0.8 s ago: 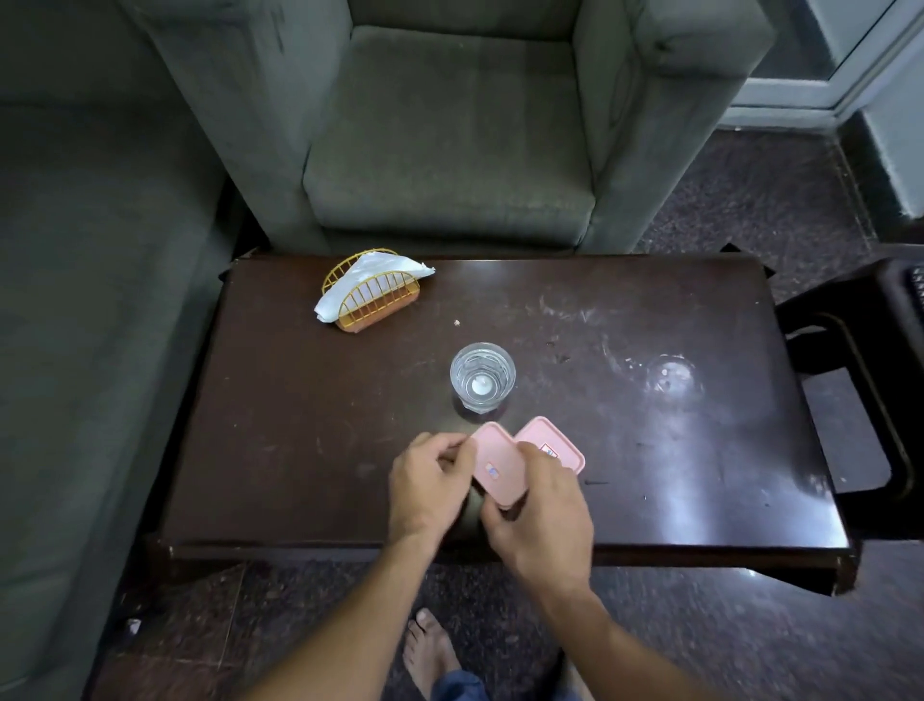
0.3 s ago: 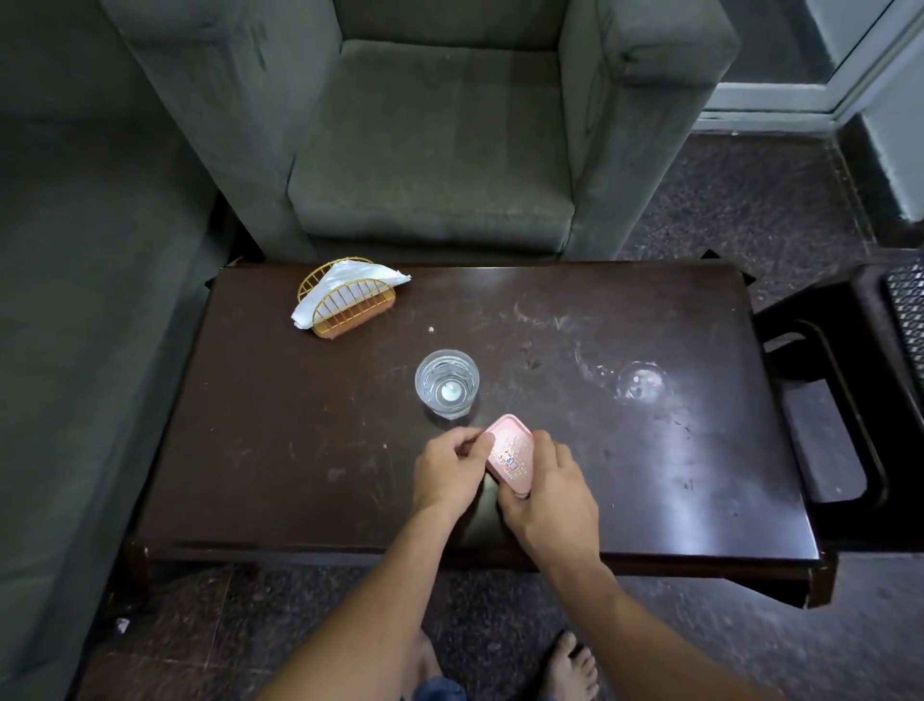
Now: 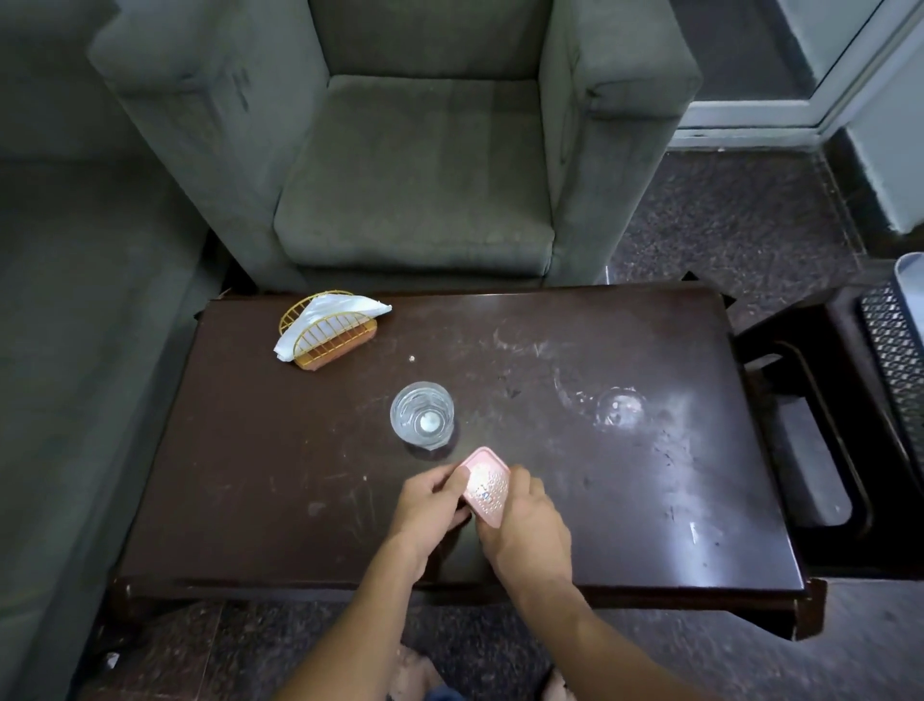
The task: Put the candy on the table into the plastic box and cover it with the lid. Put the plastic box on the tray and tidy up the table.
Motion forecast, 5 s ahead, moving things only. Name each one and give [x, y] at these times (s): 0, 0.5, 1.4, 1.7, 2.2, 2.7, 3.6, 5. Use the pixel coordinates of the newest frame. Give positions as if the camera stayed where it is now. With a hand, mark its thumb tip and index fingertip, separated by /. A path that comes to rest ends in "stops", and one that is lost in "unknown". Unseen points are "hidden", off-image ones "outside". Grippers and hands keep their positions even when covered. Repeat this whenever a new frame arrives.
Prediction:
pink plastic lid: [485, 483] [519, 468] outside outside outside outside outside hidden
pink plastic box: [485, 489] [521, 470] outside outside outside outside outside hidden
left hand: [465, 472]/[477, 464] [506, 459]/[523, 448] outside outside/[923, 296] outside outside/[911, 306] [779, 245]/[755, 269] [309, 327]/[287, 283]
right hand: [482, 510]/[507, 476] [519, 486]/[543, 457] [923, 299]/outside [910, 290]/outside outside outside outside [365, 407]/[399, 337]

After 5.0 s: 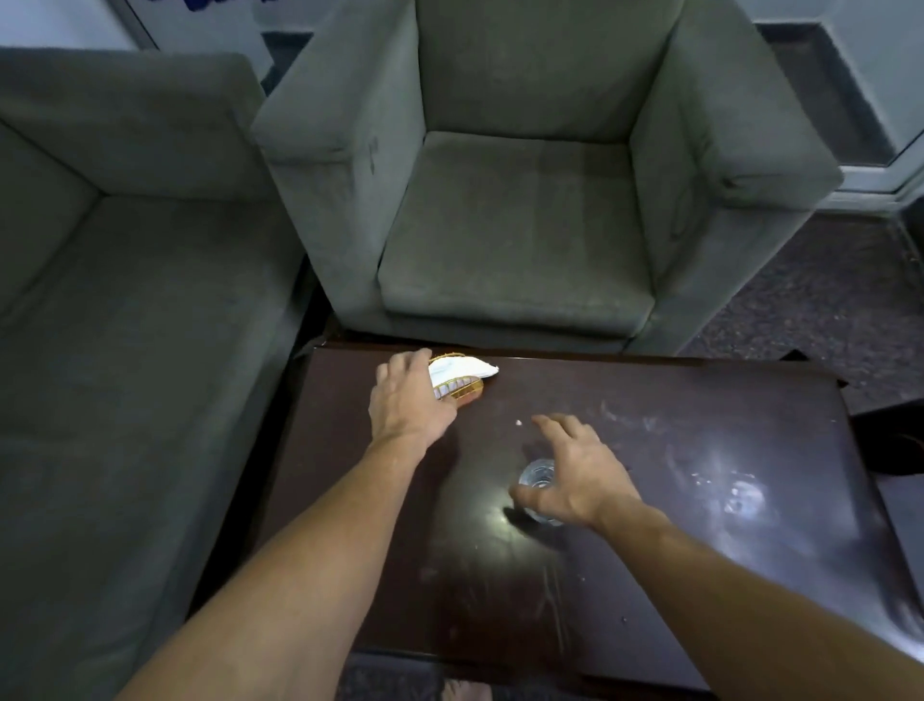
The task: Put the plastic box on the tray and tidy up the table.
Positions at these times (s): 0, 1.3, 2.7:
yellow wire napkin holder with napkins: [452, 379] [443, 404] [441, 415]
clear drinking glass: [543, 491] [548, 492] [557, 410]
left hand: [447, 396]/[425, 350] [460, 415]/[415, 400] [511, 434]/[526, 399]
right hand: [511, 487]/[534, 412] [519, 520]/[558, 471] [532, 432]/[570, 392]

